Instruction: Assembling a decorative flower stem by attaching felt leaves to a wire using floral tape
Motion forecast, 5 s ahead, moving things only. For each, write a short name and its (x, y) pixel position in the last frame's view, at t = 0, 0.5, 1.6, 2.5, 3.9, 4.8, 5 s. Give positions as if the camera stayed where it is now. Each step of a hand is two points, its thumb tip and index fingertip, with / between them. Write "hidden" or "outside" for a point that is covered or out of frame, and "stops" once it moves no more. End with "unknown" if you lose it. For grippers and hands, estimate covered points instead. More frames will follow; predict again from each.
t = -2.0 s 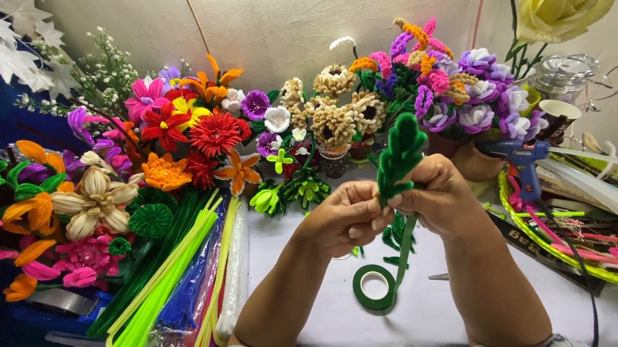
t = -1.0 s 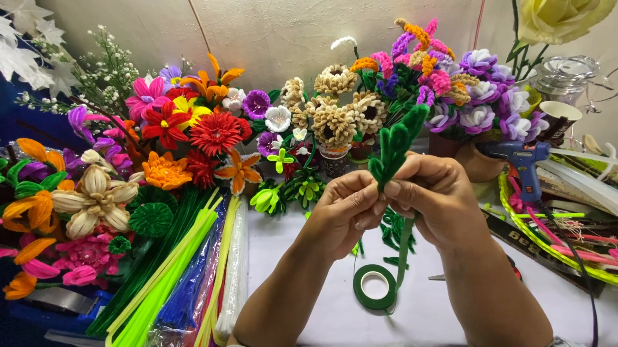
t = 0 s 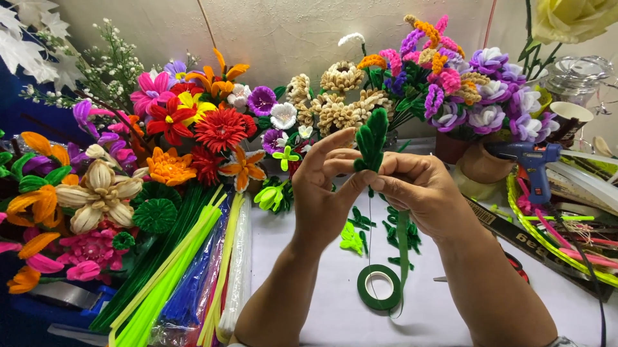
green pipe-cleaner leaf sprig on wire stem: (371, 147) (373, 154) (400, 137) (413, 148) (408, 127) (365, 153) (362, 155)
strip of green floral tape: (403, 241) (405, 246) (405, 231) (411, 243) (404, 239) (388, 240) (383, 240)
left hand: (372, 172)/(349, 129) (374, 183)/(368, 162) (380, 170)/(383, 172) (379, 175)/(384, 177) (385, 174)/(392, 179) (361, 177)/(336, 129) (359, 181)/(345, 128)
right hand: (372, 181)/(374, 188) (378, 192)/(378, 198) (389, 166)/(392, 173) (385, 177)/(391, 177) (390, 168)/(396, 176) (362, 186)/(365, 195) (363, 191)/(364, 198)

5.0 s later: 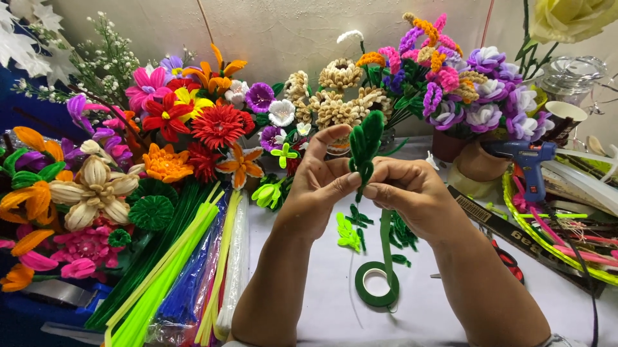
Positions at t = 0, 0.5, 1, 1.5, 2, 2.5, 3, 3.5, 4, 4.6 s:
green pipe-cleaner leaf sprig on wire stem: (364, 151) (367, 141) (350, 145) (331, 142) (311, 132) (355, 149) (355, 151) (367, 129) (364, 149) (361, 154)
strip of green floral tape: (385, 236) (396, 242) (387, 234) (398, 235) (401, 236) (374, 225) (391, 230) (384, 226) (388, 238) (394, 240)
left hand: (362, 178)/(347, 125) (375, 175)/(328, 121) (355, 173)/(319, 115) (338, 170)/(302, 113) (317, 158)/(278, 111) (355, 174)/(324, 119) (361, 184)/(350, 126) (368, 177)/(315, 111) (363, 186)/(347, 117) (363, 193)/(344, 115)
right hand: (365, 187)/(366, 195) (368, 174)/(369, 176) (365, 202)/(363, 195) (370, 212)/(363, 192) (373, 182)/(379, 189) (358, 195)/(357, 197) (358, 198)/(360, 201) (368, 176)/(365, 174) (368, 196)/(372, 199) (371, 203)/(373, 205)

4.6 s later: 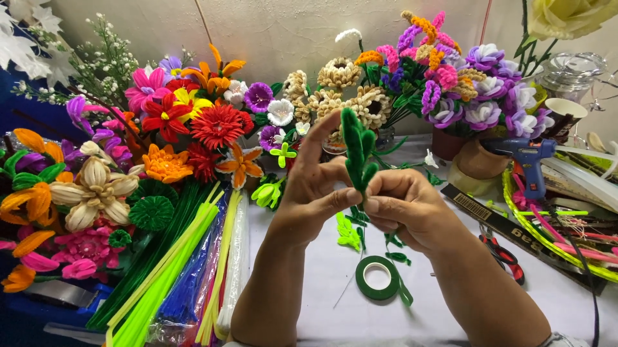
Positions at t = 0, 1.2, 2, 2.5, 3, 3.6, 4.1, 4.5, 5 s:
green pipe-cleaner leaf sprig on wire stem: (357, 154) (355, 140) (352, 139) (358, 136) (350, 139) (345, 136) (356, 137) (373, 123) (408, 107)
strip of green floral tape: (391, 241) (380, 233) (378, 238) (380, 233) (379, 241) (381, 242) (382, 243) (393, 238) (395, 232)
left hand: (360, 194)/(340, 115) (366, 184)/(332, 111) (349, 182)/(330, 115) (356, 182)/(324, 115) (355, 184)/(311, 115) (355, 183)/(322, 116) (346, 183)/(335, 123) (370, 181)/(367, 168) (373, 168)/(372, 154)
right hand: (368, 204)/(370, 206) (362, 189)/(367, 191) (358, 198)/(361, 199) (361, 194)/(361, 195) (357, 197)/(350, 197) (355, 195)/(354, 199) (354, 198)/(358, 200) (363, 179)/(368, 186) (375, 162)/(377, 164)

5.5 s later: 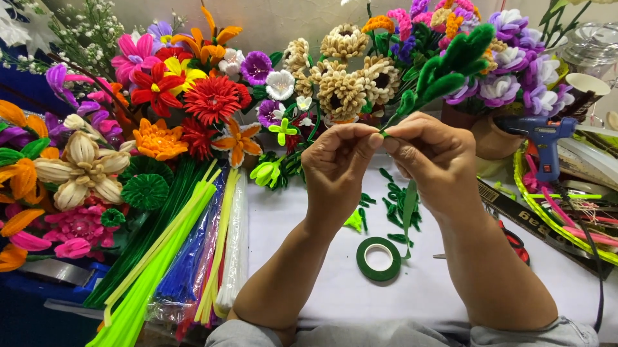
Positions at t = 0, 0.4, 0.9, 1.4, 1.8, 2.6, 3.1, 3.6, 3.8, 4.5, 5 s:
green pipe-cleaner leaf sprig on wire stem: (436, 81) (458, 100) (406, 96) (365, 67) (382, 70) (446, 102) (445, 102) (448, 101) (462, 105) (463, 108) (468, 128)
strip of green floral tape: (409, 204) (393, 193) (384, 194) (379, 181) (383, 181) (408, 207) (420, 216) (420, 213) (424, 215) (419, 212) (427, 217)
small green pipe-cleaner leaf: hidden hidden hidden (356, 179) (367, 174) (411, 152) (418, 156) (418, 153) (419, 147) (419, 155) (428, 165)
left hand: (378, 136)/(375, 130) (384, 146)/(381, 143) (355, 145)/(358, 142) (343, 132)/(347, 128) (348, 132)/(352, 128) (390, 152)/(390, 150) (398, 166)/(399, 167) (400, 167)/(401, 171) (400, 161)/(399, 157) (395, 167)/(396, 168) (401, 174)/(397, 173)
right hand: (384, 142)/(384, 138) (376, 136)/(369, 149) (350, 181)/(348, 184) (355, 189)/(353, 184) (370, 151)/(364, 141) (412, 154)/(425, 145) (416, 157)/(434, 151) (412, 154)/(429, 144) (414, 149)/(432, 144) (415, 153)/(444, 139) (427, 170)/(436, 163)

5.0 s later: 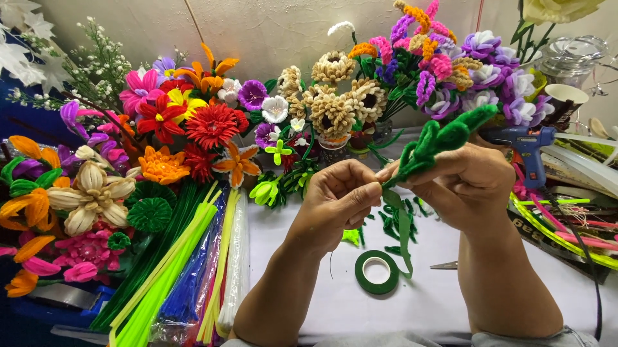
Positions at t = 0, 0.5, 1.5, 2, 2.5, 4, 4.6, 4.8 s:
green pipe-cleaner leaf sprig on wire stem: (432, 145) (432, 132) (424, 122) (421, 126) (430, 130) (394, 113) (400, 113) (401, 113)
left hand: (378, 188)/(375, 188) (378, 186)/(376, 185) (374, 186)/(373, 188) (378, 188)/(376, 193) (378, 188)/(379, 183) (362, 169)/(360, 173) (365, 174)/(365, 176) (366, 176)/(367, 174)
right hand: (398, 184)/(406, 177) (407, 182)/(418, 173) (398, 178)/(418, 165) (394, 186)/(437, 141) (396, 179)/(424, 127) (377, 173)/(390, 156) (379, 174)/(394, 152) (380, 172)/(395, 148)

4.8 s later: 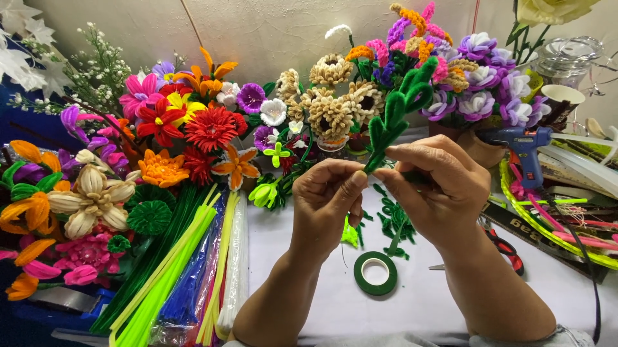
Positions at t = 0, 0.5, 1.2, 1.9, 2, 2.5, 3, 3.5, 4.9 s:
green pipe-cleaner leaf sprig on wire stem: (396, 116) (399, 116) (412, 127) (416, 125) (417, 125) (408, 129) (405, 141) (417, 135) (411, 117)
strip of green floral tape: (398, 234) (399, 232) (409, 214) (408, 212) (408, 212) (413, 214) (406, 228) (410, 229) (411, 218)
left hand: (363, 178)/(363, 176) (364, 178)/(365, 176) (373, 185)/(372, 184) (372, 189)/(371, 189) (374, 191)/(374, 187) (376, 189)/(375, 188) (378, 193)/(380, 200) (383, 195)/(386, 200) (382, 180)/(387, 186)
right hand: (376, 174)/(391, 151) (376, 175)/(393, 155) (393, 171)/(406, 157) (397, 174)/(405, 168) (397, 174)/(407, 168) (390, 176)/(399, 166) (382, 200)/(389, 190) (383, 196)/(397, 198) (385, 179)/(394, 182)

